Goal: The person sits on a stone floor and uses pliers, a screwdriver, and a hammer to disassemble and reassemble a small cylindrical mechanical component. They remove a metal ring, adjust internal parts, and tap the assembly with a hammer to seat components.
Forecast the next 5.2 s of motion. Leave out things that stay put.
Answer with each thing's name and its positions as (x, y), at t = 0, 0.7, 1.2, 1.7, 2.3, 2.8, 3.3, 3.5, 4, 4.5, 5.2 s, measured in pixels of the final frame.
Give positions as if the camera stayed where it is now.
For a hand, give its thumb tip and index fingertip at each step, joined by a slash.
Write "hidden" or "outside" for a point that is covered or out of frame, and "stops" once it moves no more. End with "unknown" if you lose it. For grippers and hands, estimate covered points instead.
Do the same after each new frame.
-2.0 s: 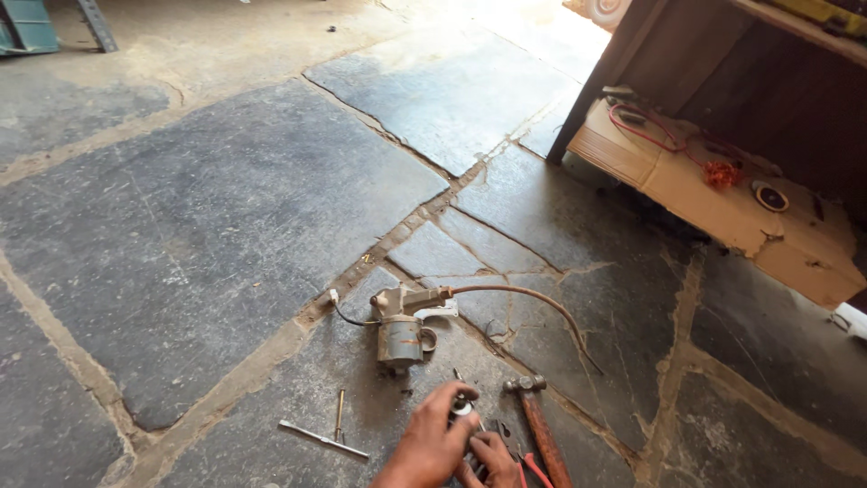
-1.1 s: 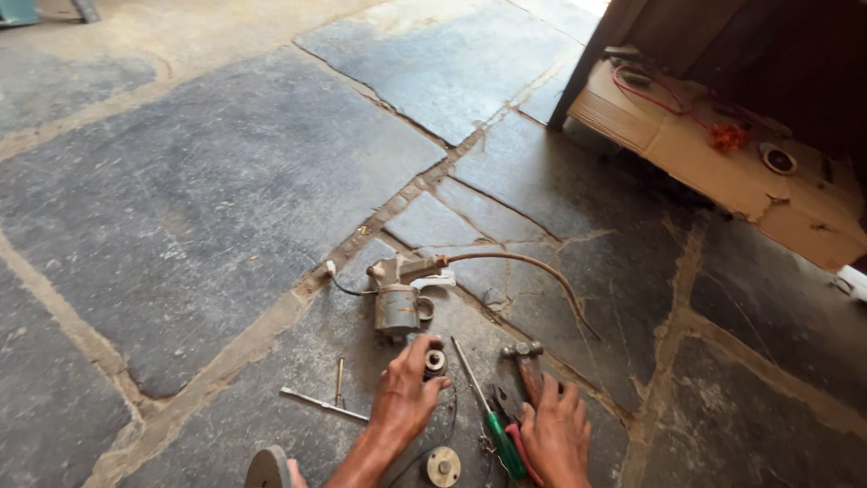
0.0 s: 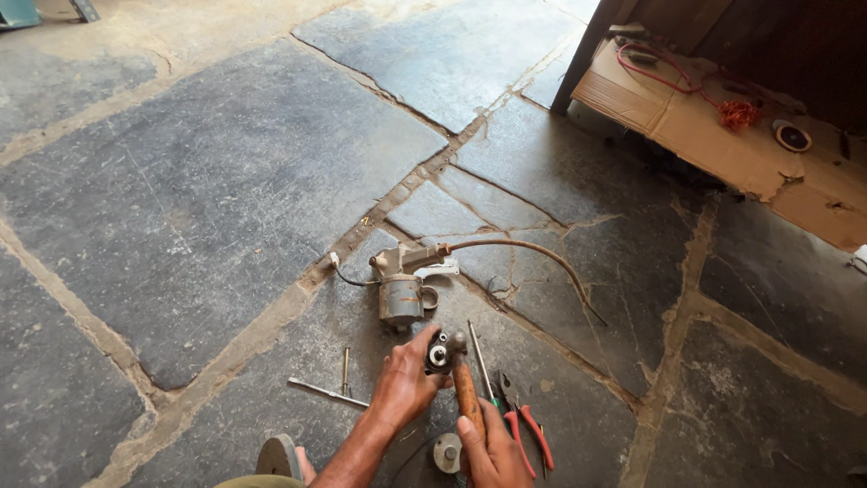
ball-peen hammer with wooden handle: (466, 394) (479, 389) (517, 372) (552, 389) stops
motor armature with metal end housing: (438, 355) (435, 357) (434, 355) (458, 355) (447, 337) (443, 345) (460, 359) (467, 357) (474, 361) (476, 364) (479, 372)
cylindrical metal motor casing: (450, 453) (450, 453) (450, 453) (450, 453) (472, 424) (508, 399) (501, 384) (503, 383) (502, 387) (510, 387) (511, 391)
left hand: (449, 375)/(436, 322) (446, 383)/(432, 329) (453, 373)/(433, 320) (440, 323)/(459, 346) (427, 312)/(446, 328) (433, 323)/(443, 327) (455, 352)/(459, 347) (456, 352)/(462, 342) (468, 361)/(472, 345) (489, 376)/(483, 340) (510, 438)/(490, 346)
right hand: (467, 417)/(470, 393) (480, 406)/(474, 401) (510, 390)/(516, 389) (535, 396)/(565, 379) (464, 445)/(470, 400) (506, 423)/(520, 371) (502, 400)/(508, 370) (501, 399)/(512, 370) (504, 399)/(512, 374) (518, 395)/(516, 376) (513, 400)/(516, 380)

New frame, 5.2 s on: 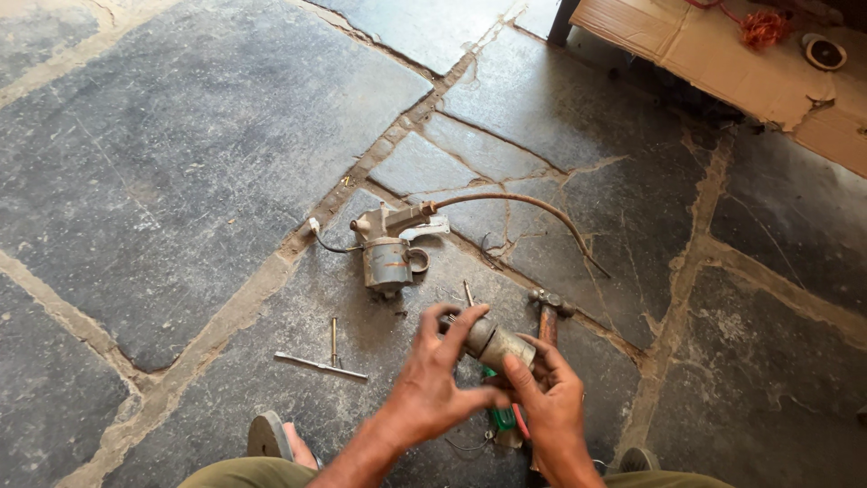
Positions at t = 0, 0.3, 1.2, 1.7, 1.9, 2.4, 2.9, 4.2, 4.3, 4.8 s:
ball-peen hammer with wooden handle: (547, 342) (547, 342) (556, 349) (538, 347) (525, 362) (564, 362) (585, 373) (555, 362) (570, 370) (542, 378)
motor armature with metal end housing: (474, 335) (467, 336) (446, 323) (447, 321) (442, 321) (446, 320) (427, 294) (449, 294) (443, 288) (423, 280)
cylindrical metal motor casing: (508, 352) (496, 355) (442, 293) (451, 296) (448, 295) (452, 298) (456, 303) (472, 324) (469, 317) (448, 295)
left hand: (508, 400)/(484, 308) (501, 392)/(471, 310) (425, 291)/(464, 311) (444, 298)/(460, 312) (440, 298)/(455, 299) (443, 302)/(459, 303) (474, 327)/(421, 266) (477, 354)/(454, 273) (487, 339)/(453, 262) (448, 316)/(432, 260)
right hand: (511, 360)/(515, 339) (495, 365)/(507, 343) (543, 329)/(556, 330) (519, 375)/(548, 311) (528, 380)/(549, 321) (554, 385)/(586, 327) (576, 390)/(609, 337) (548, 366)/(558, 338) (566, 376)/(576, 348) (529, 385)/(558, 335)

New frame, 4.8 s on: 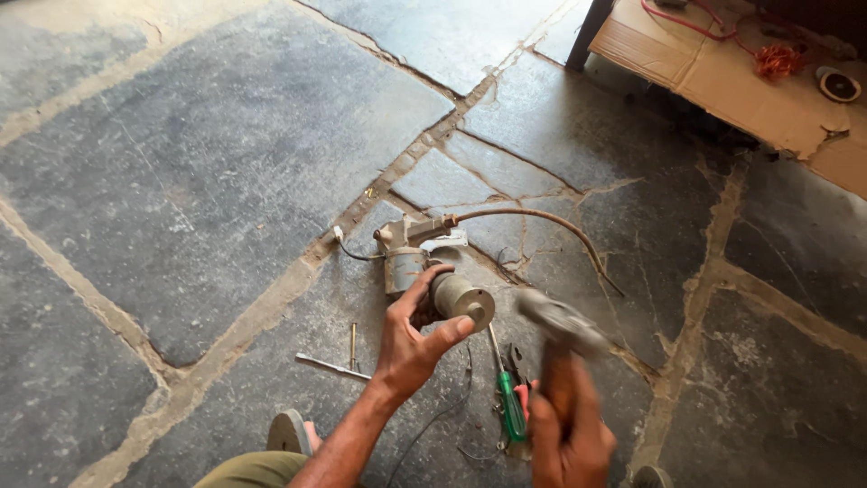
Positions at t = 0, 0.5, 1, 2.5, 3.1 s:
ball-peen hammer with wooden handle: (559, 386) (557, 368) (557, 380) (579, 402) (509, 378)
motor armature with metal end housing: (443, 290) (491, 354) (493, 375) (457, 308) (456, 316)
cylindrical metal motor casing: (467, 305) (470, 321) (478, 344) (451, 320) (449, 327)
left hand: (466, 325)/(451, 271) (434, 306)/(503, 356) (484, 330)/(484, 370) (438, 294)/(459, 305) (439, 299)/(453, 302)
right hand: (543, 397)/(573, 349) (521, 367)/(539, 349) (519, 366)/(542, 359) (552, 406)/(594, 356) (499, 387)/(524, 330)

